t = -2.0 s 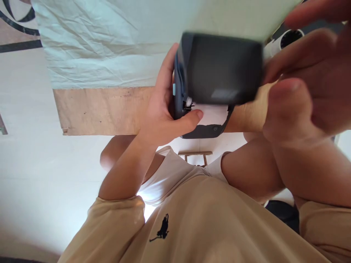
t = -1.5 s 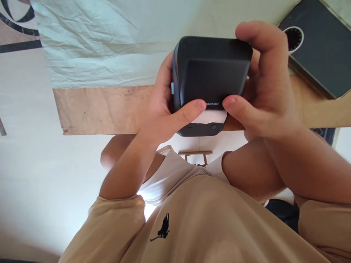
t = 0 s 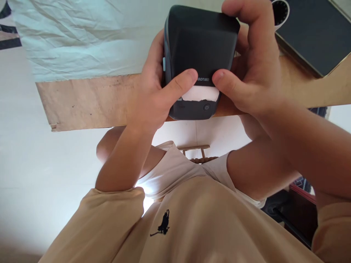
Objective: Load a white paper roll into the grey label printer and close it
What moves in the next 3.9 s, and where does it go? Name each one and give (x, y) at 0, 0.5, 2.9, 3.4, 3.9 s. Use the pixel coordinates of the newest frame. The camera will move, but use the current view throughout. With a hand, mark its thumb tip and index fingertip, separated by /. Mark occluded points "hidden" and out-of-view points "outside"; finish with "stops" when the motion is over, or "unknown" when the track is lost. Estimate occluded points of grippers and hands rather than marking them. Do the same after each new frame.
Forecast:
grey label printer: (200, 62) (201, 60) (193, 60) (190, 52) (189, 56)
thick white paper roll: (200, 94) (202, 91) (198, 72) hidden hidden
left hand: (195, 69)/(196, 44) (196, 65)/(197, 38) (176, 54)/(191, 47) (162, 39)/(181, 42) (155, 51)/(180, 41)

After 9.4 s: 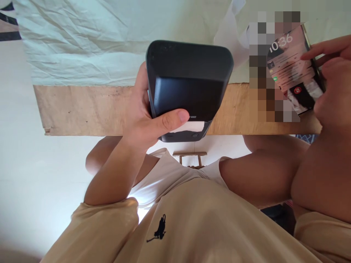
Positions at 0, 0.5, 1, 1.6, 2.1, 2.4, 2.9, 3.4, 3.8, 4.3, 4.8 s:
left hand: (186, 112)/(176, 62) (187, 113)/(177, 61) (187, 112)/(177, 60) (186, 113)/(177, 63) (187, 112)/(178, 56) (188, 111)/(178, 60) (163, 145)/(168, 63) (164, 144)/(169, 63) (167, 147)/(170, 57) (165, 139)/(166, 64) (185, 109)/(179, 57)

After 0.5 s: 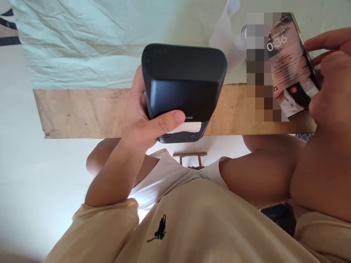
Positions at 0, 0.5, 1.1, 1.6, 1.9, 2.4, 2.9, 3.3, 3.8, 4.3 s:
left hand: (182, 115)/(172, 64) (181, 114)/(171, 63) (181, 115)/(171, 66) (181, 114)/(173, 59) (183, 113)/(172, 62) (160, 146)/(163, 66) (161, 145)/(164, 65) (164, 149)/(165, 60) (162, 140)/(161, 67) (179, 111)/(173, 60)

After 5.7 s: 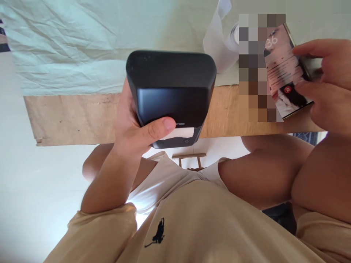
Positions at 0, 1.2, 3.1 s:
left hand: (171, 121)/(157, 55) (174, 123)/(162, 60) (173, 120)/(159, 60)

